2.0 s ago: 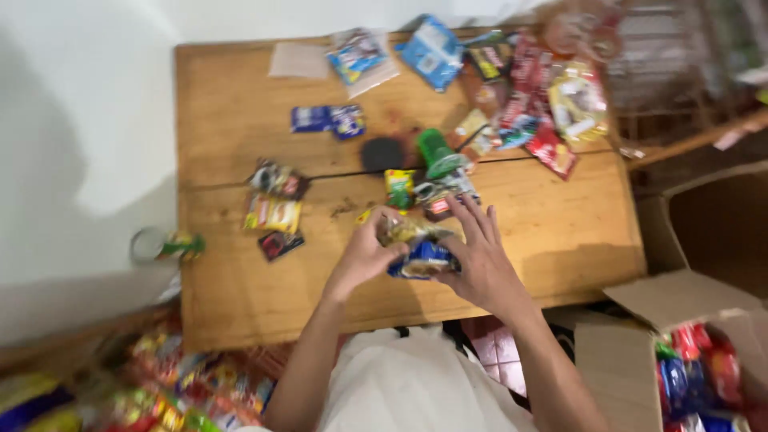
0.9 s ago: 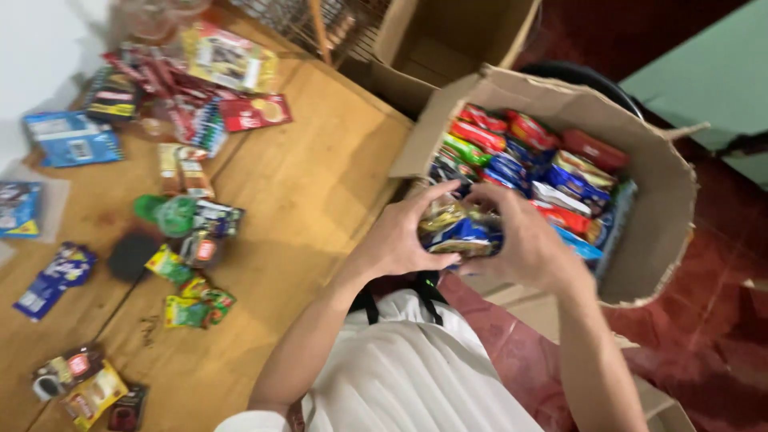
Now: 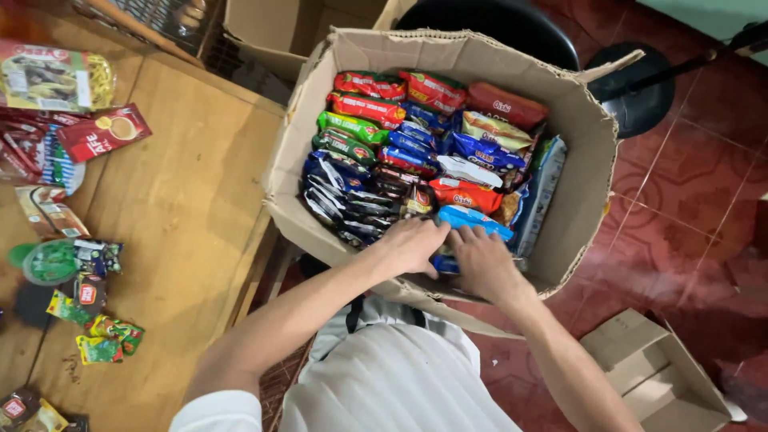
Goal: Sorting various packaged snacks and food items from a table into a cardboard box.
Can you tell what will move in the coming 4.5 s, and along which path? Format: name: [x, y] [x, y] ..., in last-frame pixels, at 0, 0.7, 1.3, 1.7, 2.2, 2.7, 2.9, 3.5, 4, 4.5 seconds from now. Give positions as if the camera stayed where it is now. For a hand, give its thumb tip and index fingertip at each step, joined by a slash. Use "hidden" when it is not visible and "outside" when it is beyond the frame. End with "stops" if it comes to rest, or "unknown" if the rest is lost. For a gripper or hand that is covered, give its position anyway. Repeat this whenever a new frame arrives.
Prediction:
blue and gold snack packs: [445, 260] [471, 263] stops
left hand: [435, 278]/[436, 236] [431, 268]/[446, 257] [443, 265]/[442, 266] [449, 277]/[457, 255] [468, 227]/[472, 191] [465, 251]/[472, 200] [468, 251]/[472, 201] [473, 264]/[469, 198] [468, 256]/[473, 199] [340, 237]/[334, 207]
right hand: [456, 279]/[455, 237] [490, 234]/[491, 218] [497, 246]/[499, 231] [495, 241]/[495, 226] [489, 187]/[491, 182] [489, 193]/[495, 179] [485, 184]/[485, 180] [453, 135]/[487, 96] [456, 141]/[484, 103] [349, 146]/[350, 126]

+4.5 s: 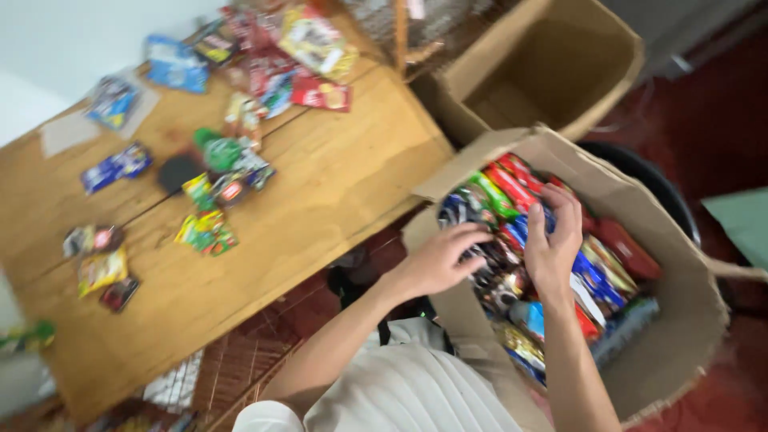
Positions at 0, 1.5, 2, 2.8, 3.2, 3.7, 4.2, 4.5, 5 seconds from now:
yellow and green sachets: [205, 233] [206, 247] [203, 261] [188, 258] [195, 251] [236, 226] [375, 218] [486, 231] [513, 210]
left hand: [484, 265]/[489, 241] [168, 254]/[135, 259] [161, 267]/[151, 266] [121, 256]/[131, 258] [115, 258]/[123, 258] [159, 230]/[163, 220] [314, 205]/[317, 181] [471, 227]/[466, 190] [523, 199]/[515, 166]
right hand: [536, 204]/[545, 191] [176, 248]/[186, 237] [164, 260]/[156, 249] [150, 218]/[141, 186] [136, 253]/[132, 234] [170, 223]/[175, 204] [350, 206]/[355, 204] [504, 215]/[500, 216] [529, 207]/[533, 197]

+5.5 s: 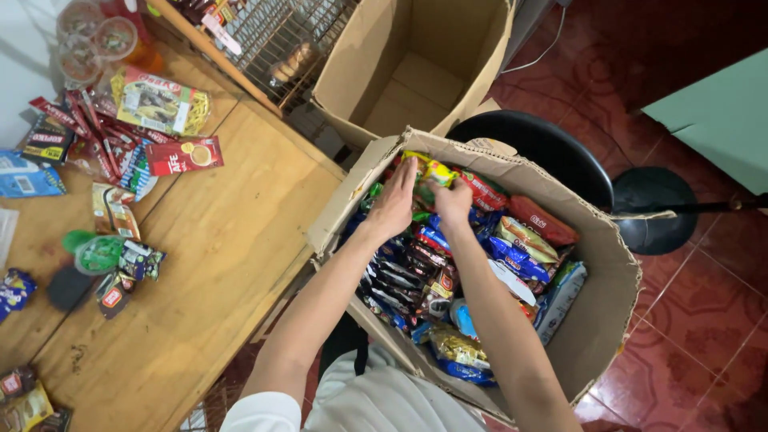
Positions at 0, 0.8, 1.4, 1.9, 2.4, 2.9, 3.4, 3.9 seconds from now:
yellow and green sachets: [430, 175] [440, 175] [435, 171] [427, 166] [429, 170] [440, 206] stops
dark blue and white sachets: [140, 260] [140, 260] [140, 260] [140, 260] [140, 260] [140, 260] [140, 260] [146, 285]
brown coffee sachet: [113, 294] [113, 294] [113, 294] [113, 294] [113, 294] [113, 294] [113, 294] [116, 315]
left hand: [399, 201]/[410, 156] [409, 202]/[420, 180] [407, 200]/[423, 174] [420, 217]/[433, 177] [411, 213]/[426, 178] [302, 296]/[300, 273] [115, 356]/[104, 340] [105, 364]/[88, 353]
right hand: [427, 179]/[435, 175] [458, 180]/[466, 174] [442, 182]/[465, 184] [441, 179]/[453, 173] [451, 191]/[461, 165] [358, 228]/[372, 198] [118, 304]/[115, 283] [102, 328]/[91, 309]

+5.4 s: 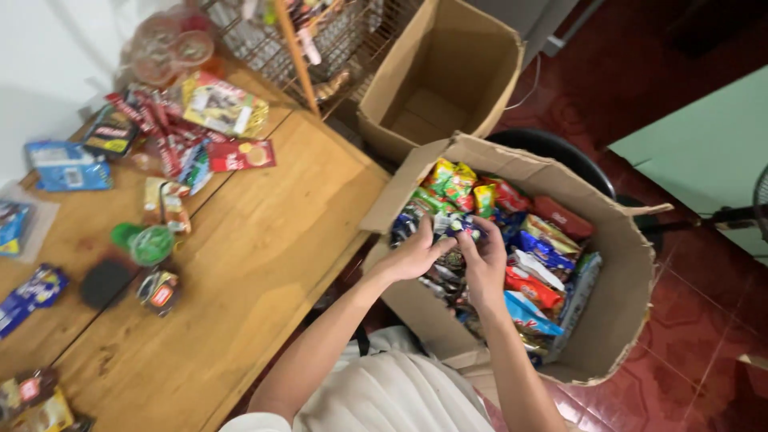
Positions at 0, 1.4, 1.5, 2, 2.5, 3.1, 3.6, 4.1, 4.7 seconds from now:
dark blue and white sachets: [457, 227] [505, 189] [503, 187] [493, 191] [491, 193] hidden hidden hidden hidden
left hand: [452, 240]/[441, 216] [469, 190]/[490, 183] [466, 189]/[488, 182] [478, 199]/[500, 173] [476, 196]/[498, 171] [483, 202]/[484, 164] [291, 271]/[278, 250] [153, 347]/[135, 334] [78, 386]/[62, 375]
right hand: [464, 234]/[471, 219] [521, 183]/[527, 170] [521, 183]/[528, 170] [506, 190]/[513, 172] [506, 187]/[517, 175] [517, 166]/[522, 153] [354, 216]/[349, 209] [211, 296]/[202, 292] [119, 326]/[112, 326]

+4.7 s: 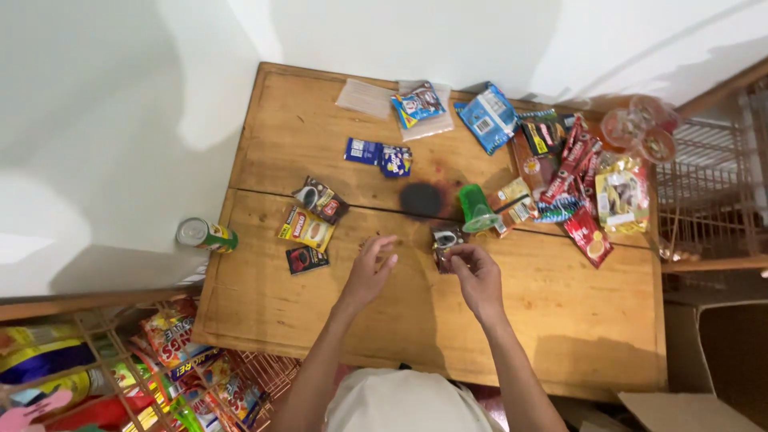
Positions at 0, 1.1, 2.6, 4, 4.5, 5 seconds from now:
blue and brown milk sachet: [418, 104] [416, 124] [548, 305] outside outside outside
clear plastic bag: [427, 126] [420, 142] [410, 159] stops
left hand: [394, 258]/[394, 240] [393, 143]/[389, 128] [583, 296]/[569, 303] outside outside outside
right hand: [453, 258]/[450, 254] [421, 120]/[430, 100] [625, 313]/[609, 315] outside outside outside

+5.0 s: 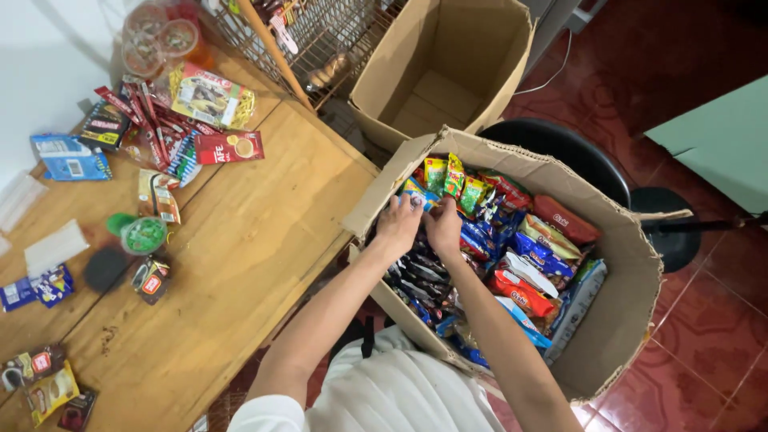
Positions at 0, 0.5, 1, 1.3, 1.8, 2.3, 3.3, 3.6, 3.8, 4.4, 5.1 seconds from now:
blue and brown milk sachet: [420, 197] [412, 200] [413, 201] [414, 202] [407, 216] [399, 235] stops
red coffee stick sachets: [150, 124] [150, 124] [150, 124] [150, 124] [150, 124] [150, 124] [168, 146] [166, 155] [169, 177] [156, 212] [149, 200]
orange and cream sachets: [158, 196] [158, 196] [158, 196] [158, 196] [158, 196] [158, 196] [128, 232] [103, 248] [91, 266] stops
left hand: [410, 225]/[420, 207] [411, 234]/[408, 229] [412, 227]/[411, 228] [419, 225]/[418, 226] [366, 245]/[370, 238] [199, 279]/[205, 263] [152, 303]/[154, 288] [153, 300]/[156, 286] [158, 290]/[160, 278] [150, 268]/[132, 250] [166, 265]/[156, 248]
right hand: [423, 214]/[440, 203] [437, 201]/[431, 206] [427, 209]/[440, 215] [426, 206]/[434, 211] [356, 205]/[364, 214] [183, 253]/[198, 255] [179, 219]/[165, 209] [195, 238]/[163, 216] [190, 256]/[163, 236] [178, 300]/[146, 278] [203, 272]/[194, 244]

